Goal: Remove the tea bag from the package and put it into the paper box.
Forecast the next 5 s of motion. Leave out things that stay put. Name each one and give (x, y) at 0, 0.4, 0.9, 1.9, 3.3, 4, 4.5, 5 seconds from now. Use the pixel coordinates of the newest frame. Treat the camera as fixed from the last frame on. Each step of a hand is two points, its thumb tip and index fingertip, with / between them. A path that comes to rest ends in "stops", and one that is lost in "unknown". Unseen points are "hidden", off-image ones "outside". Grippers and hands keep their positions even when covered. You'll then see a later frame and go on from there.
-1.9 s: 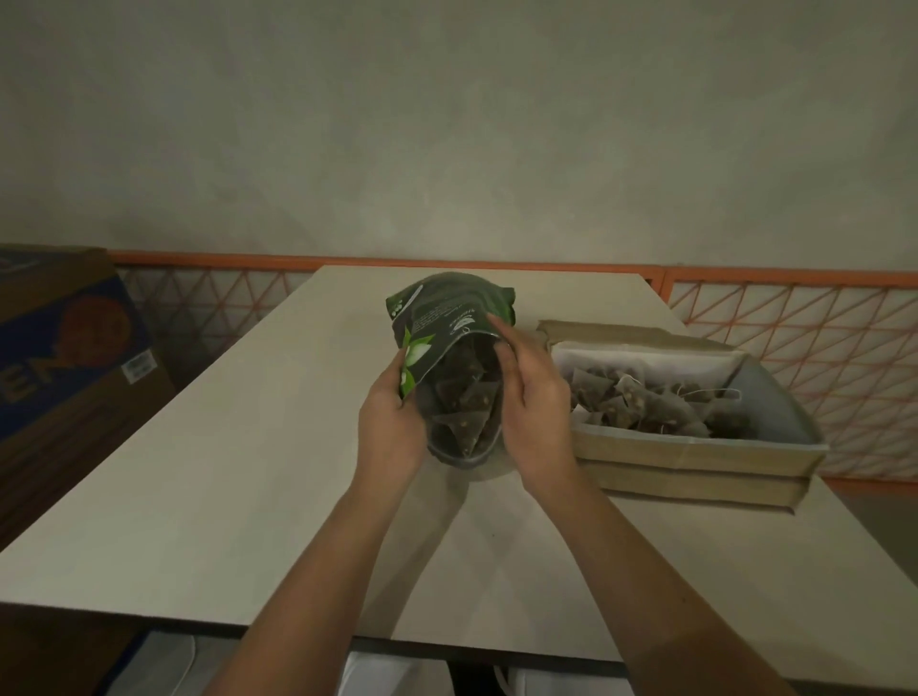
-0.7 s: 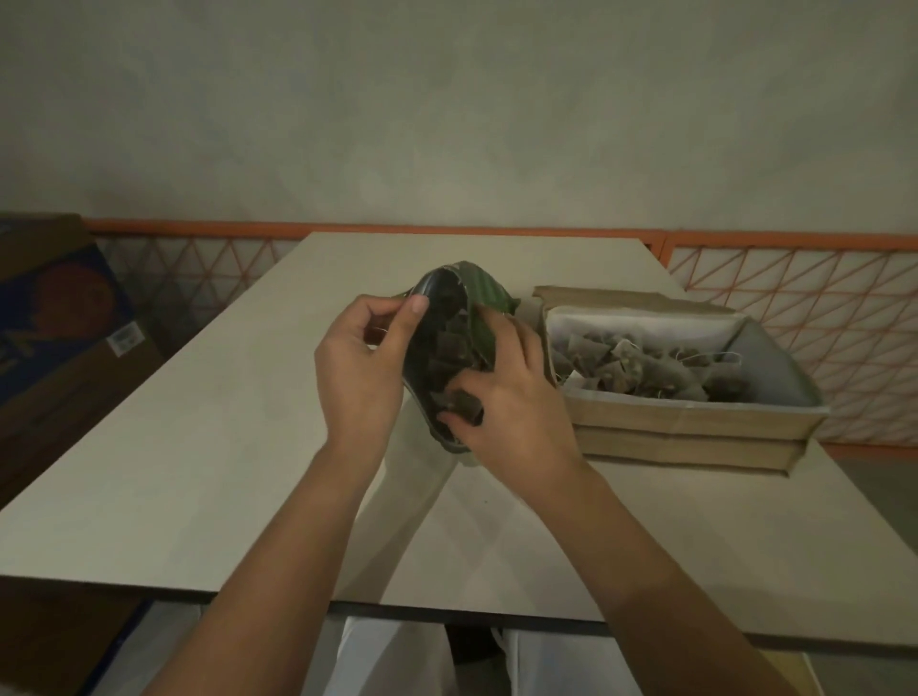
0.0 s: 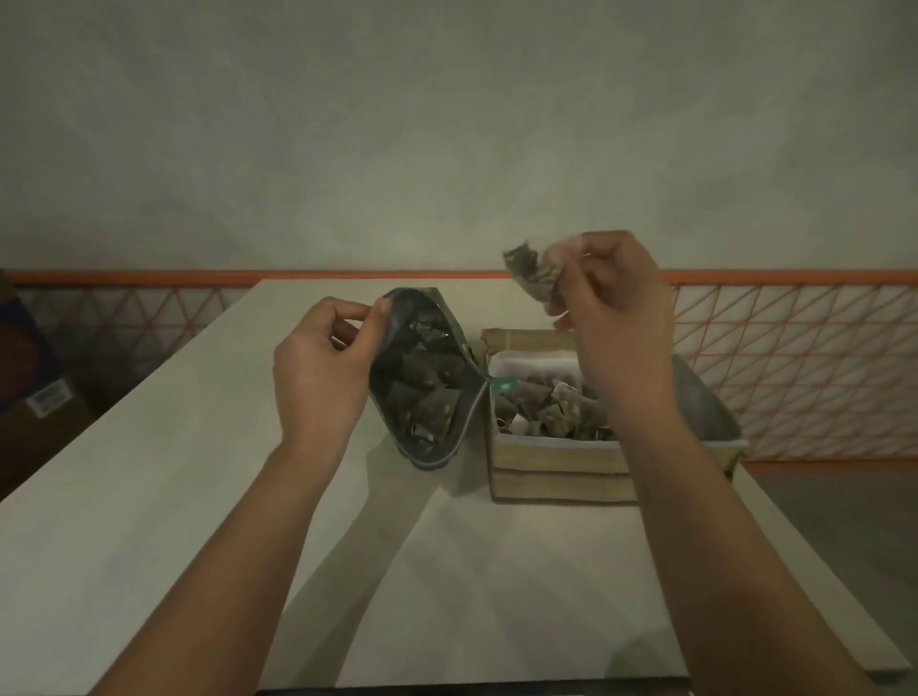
green foil tea pouch: (426, 373) (434, 366) (427, 372) (450, 369) (427, 361) (456, 365) (454, 368) (447, 351)
pyramid tea bag: (534, 273) (531, 383) hidden hidden hidden hidden hidden hidden
pyramid tea bag: (435, 412) (435, 412) (435, 412) (595, 376) hidden hidden hidden hidden
pyramid tea bag: hidden hidden hidden hidden (432, 386) (629, 404) hidden hidden
left hand: (378, 296)/(376, 319) (382, 301)/(384, 307) (384, 305)/(387, 314) (403, 303)/(406, 309) (392, 301)/(398, 307) (412, 294)/(415, 305) stops
right hand: (558, 252)/(564, 253) (544, 363)/(543, 354) (482, 367)/(484, 352) (598, 352)/(604, 344) (435, 370)/(438, 371) (638, 384)/(641, 380) (561, 365)/(554, 356) (440, 380)/(433, 354)

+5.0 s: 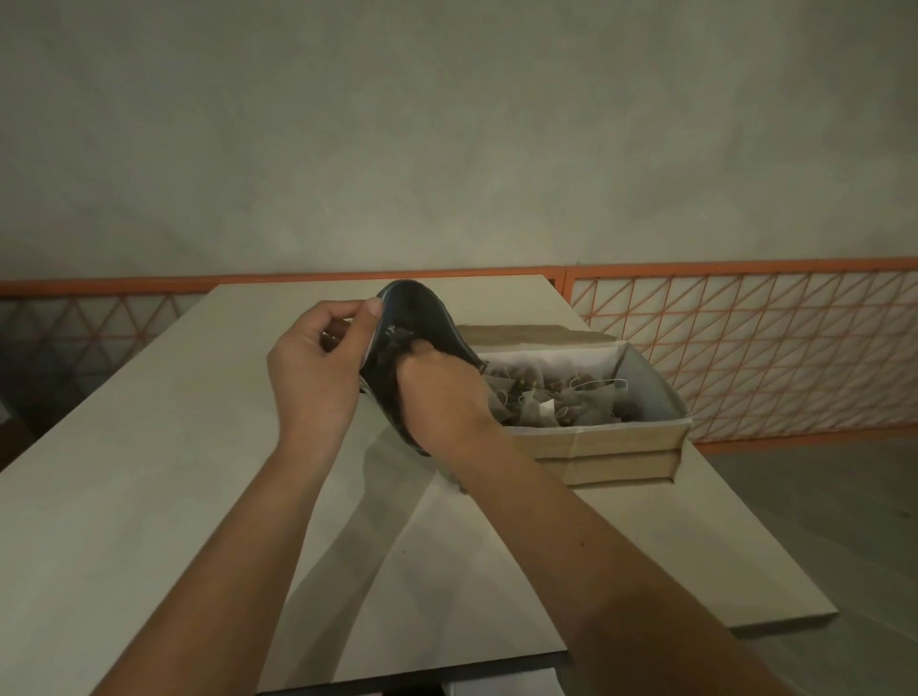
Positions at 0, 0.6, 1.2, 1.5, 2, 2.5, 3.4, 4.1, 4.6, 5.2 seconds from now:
green foil tea pouch: (409, 347) (422, 359) (424, 356) (421, 357) (405, 350) (403, 357) (417, 359) (382, 369) (378, 387) (362, 313)
pyramid tea bag: hidden (549, 324) (591, 370) hidden hidden hidden hidden hidden hidden hidden
pyramid tea bag: hidden hidden hidden hidden hidden (403, 382) (506, 406) hidden hidden hidden
left hand: (371, 298)/(375, 305) (380, 289)/(383, 299) (382, 285)/(385, 294) (374, 289)/(378, 297) (368, 299)/(373, 304) (366, 304)/(372, 310) (368, 295)/(371, 302) (282, 339)/(303, 327) (324, 376)/(400, 387) (315, 314)/(386, 316)
right hand: (404, 377)/(397, 352) (568, 302)/(568, 305) (588, 347)/(587, 346) (538, 321)/(532, 315) (415, 392)/(400, 357) (409, 383)/(412, 381) (507, 396)/(502, 410) (434, 302)/(425, 288) (399, 301)/(390, 279) (386, 287)/(372, 248)

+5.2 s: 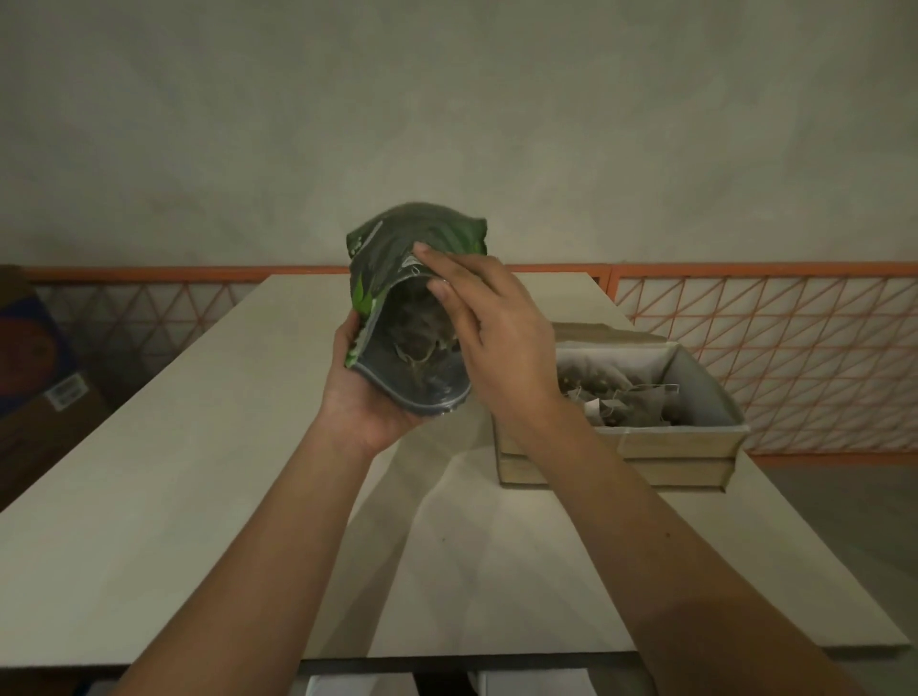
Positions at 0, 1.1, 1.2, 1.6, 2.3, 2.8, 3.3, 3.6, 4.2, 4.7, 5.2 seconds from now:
green foil tea pouch: (413, 304) (434, 332) (437, 331) (424, 330) (432, 345) (431, 342) (434, 344) (432, 347) (432, 342) (427, 339) (430, 333)
pyramid tea bag: hidden hidden hidden (454, 353) (539, 268) (622, 309) hidden hidden hidden hidden hidden
pyramid tea bag: hidden hidden hidden hidden hidden hidden (460, 340) (462, 343) (592, 344) (550, 367) hidden
left hand: (368, 304)/(434, 308) (407, 319)/(467, 330) (407, 323)/(462, 329) (398, 326)/(450, 322) (408, 336)/(455, 337) (400, 336)/(443, 331) (409, 339)/(455, 336) (412, 338)/(453, 338) (403, 338)/(444, 336) (400, 330)/(438, 327) (401, 328)/(443, 323)
right hand: (440, 279)/(427, 240) (480, 302)/(472, 249) (480, 316)/(490, 261) (461, 373)/(465, 329) (550, 269)/(558, 266) (636, 296)/(642, 273) (519, 330)/(526, 356) (534, 315)/(528, 328) (615, 238)/(607, 247) (557, 310)/(554, 332) (509, 388)/(507, 366)

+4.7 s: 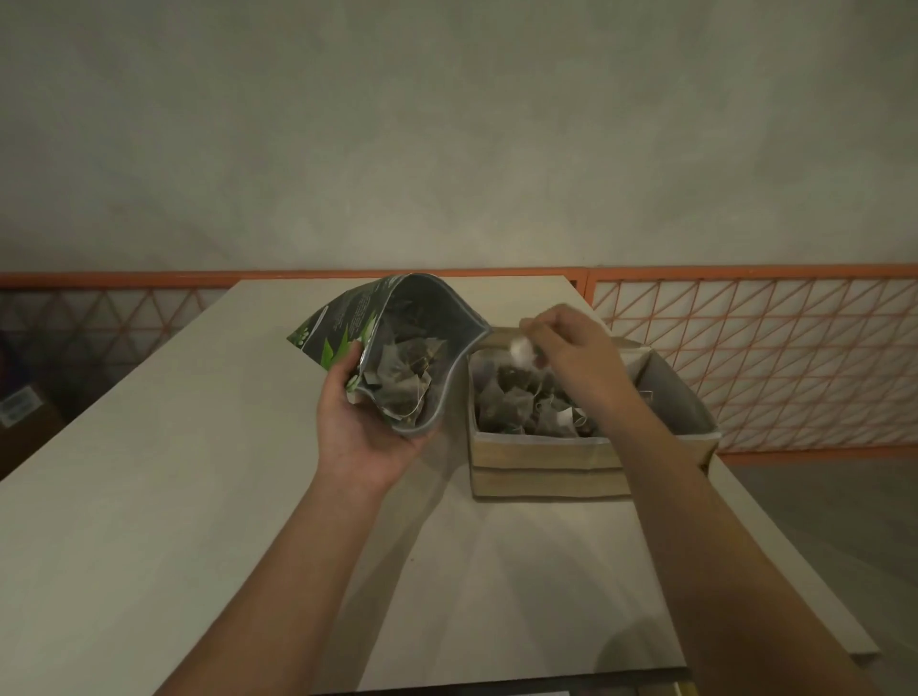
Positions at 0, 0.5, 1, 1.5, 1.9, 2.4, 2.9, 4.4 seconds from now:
green foil tea pouch: (394, 349) (396, 343) (399, 337) (419, 336) (402, 344) (405, 342) (396, 334) (406, 338)
pyramid tea bag: hidden hidden (407, 390) (430, 400) (488, 327) (505, 392) hidden hidden
pyramid tea bag: hidden hidden hidden hidden hidden hidden (400, 370) (501, 412)
left hand: (364, 341)/(407, 336) (364, 338)/(412, 332) (362, 334)/(415, 328) (386, 339)/(434, 334) (373, 341)/(422, 333) (370, 338)/(418, 328) (360, 332)/(416, 324) (368, 336)/(417, 329)
right hand: (528, 317)/(525, 340) (481, 397)/(480, 375) (463, 379)/(460, 366) (427, 398)/(433, 396) (516, 315)/(499, 321) (517, 366)/(515, 369) (440, 390)/(444, 371) (502, 391)/(491, 379)

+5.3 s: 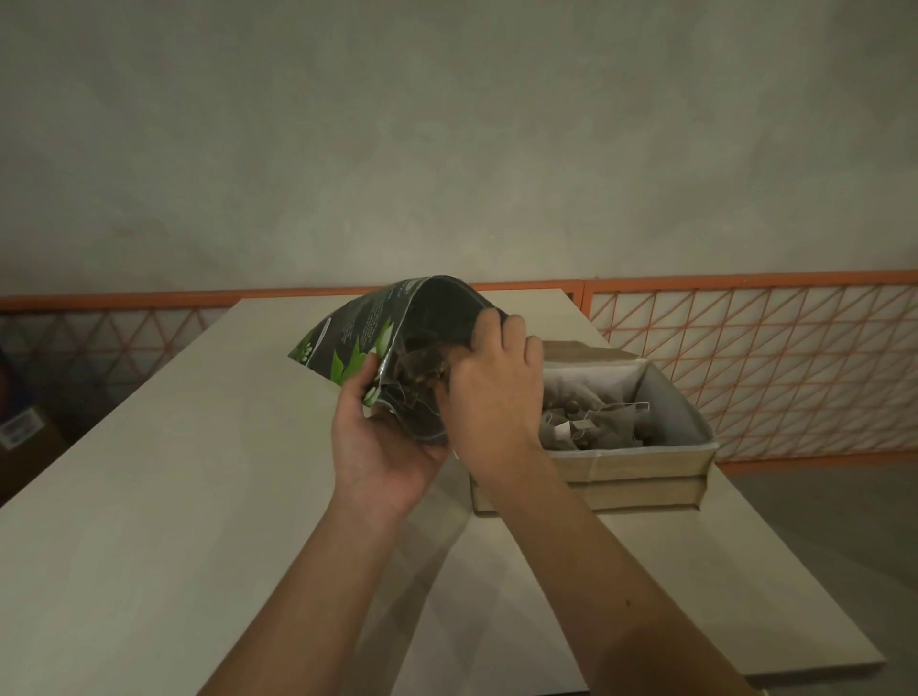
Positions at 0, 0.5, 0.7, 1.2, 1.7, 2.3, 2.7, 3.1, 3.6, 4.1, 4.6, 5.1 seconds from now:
green foil tea pouch: (399, 349) (405, 352) (408, 354) (415, 356) (411, 351) (407, 344) (419, 347) (407, 353) (420, 347) (435, 347) (434, 346) (423, 312)
pyramid tea bag: (427, 364) (527, 313) (568, 334) hidden hidden hidden hidden hidden hidden hidden hidden hidden
pyramid tea bag: hidden hidden hidden hidden hidden hidden hidden (422, 330) (584, 309) (616, 421) hidden hidden
left hand: (377, 354)/(425, 351) (376, 354)/(416, 344) (382, 354)/(427, 345) (385, 357)/(431, 347) (386, 354)/(439, 345) (385, 350)/(431, 345) (406, 355)/(447, 348) (386, 348)/(430, 345) (382, 350)/(426, 338) (404, 349)/(444, 336) (398, 344)/(445, 331) (367, 317)/(434, 311)
right hand: (448, 382)/(460, 372) (530, 319)/(543, 319) (579, 331)/(588, 325) (540, 377)/(527, 375) (443, 350)/(437, 346) (422, 347)/(428, 344) (424, 341)/(434, 327) (440, 324)/(435, 321) (601, 305)/(604, 307) (605, 362)/(594, 347) (532, 299)/(527, 275) (482, 309)/(468, 267)

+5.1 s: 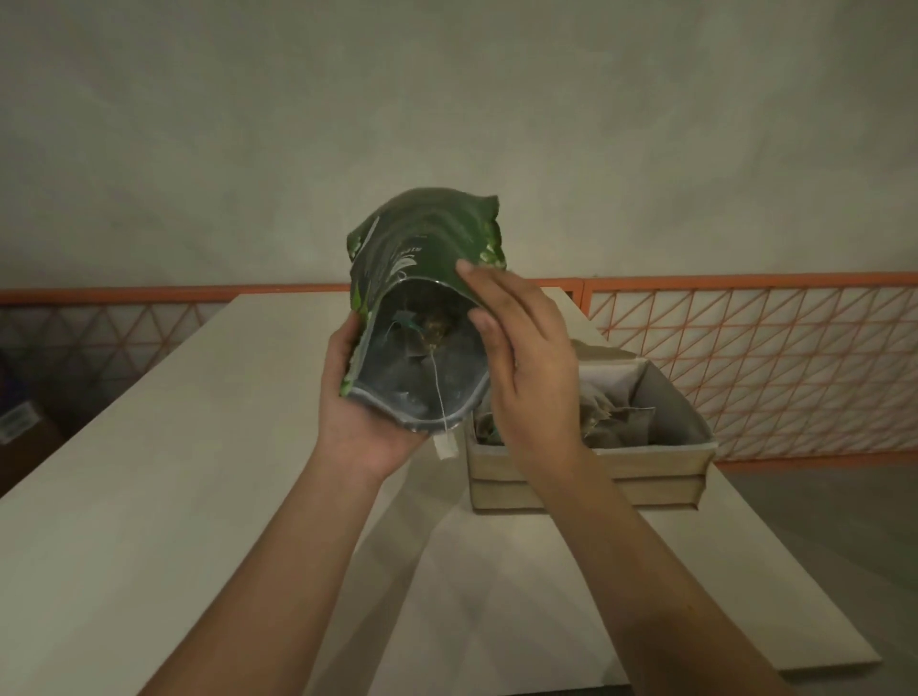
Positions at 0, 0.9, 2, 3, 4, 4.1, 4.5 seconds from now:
green foil tea pouch: (425, 309) (418, 327) (419, 343) (460, 334) (443, 320) (444, 312) (444, 328)
pyramid tea bag: (426, 336) (426, 336) (494, 366) (648, 423) hidden hidden hidden
left hand: (367, 314)/(435, 308) (368, 319)/(419, 304) (388, 334)/(444, 324) (414, 323)/(452, 310) (390, 321)/(443, 316) (388, 319)/(442, 314) (391, 328)/(444, 321)
right hand: (484, 306)/(470, 264) (465, 395)/(500, 374) (504, 281)/(490, 288) (644, 354)/(640, 355) (521, 330)/(517, 299) (530, 329)/(528, 299) (507, 350)/(536, 306)

